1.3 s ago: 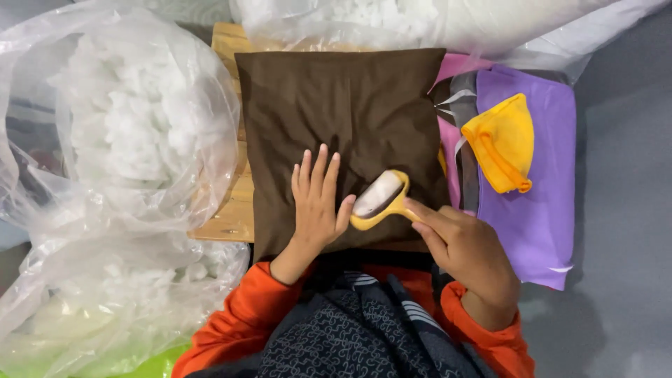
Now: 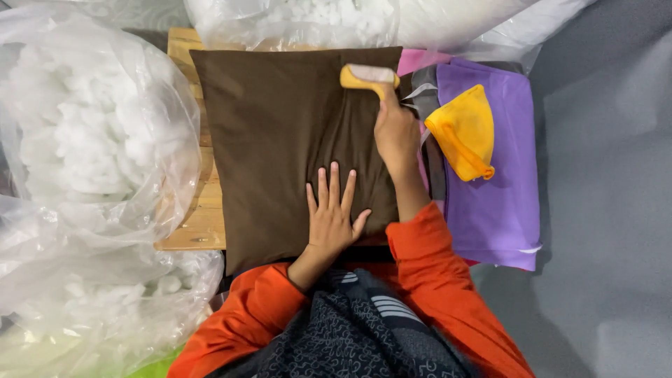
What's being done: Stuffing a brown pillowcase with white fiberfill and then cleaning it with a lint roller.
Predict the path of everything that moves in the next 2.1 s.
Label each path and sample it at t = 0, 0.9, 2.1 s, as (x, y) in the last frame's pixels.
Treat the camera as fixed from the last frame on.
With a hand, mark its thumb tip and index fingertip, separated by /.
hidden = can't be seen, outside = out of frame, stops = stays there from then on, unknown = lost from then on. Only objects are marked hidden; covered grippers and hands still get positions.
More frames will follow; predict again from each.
yellow-handled lint roller: (372, 80) (321, 177) (261, 149)
left hand: (370, 211)/(353, 172) (304, 203)/(269, 176) (282, 219)/(246, 187)
right hand: (380, 102)/(383, 85) (341, 201)/(334, 179) (283, 172)/(276, 154)

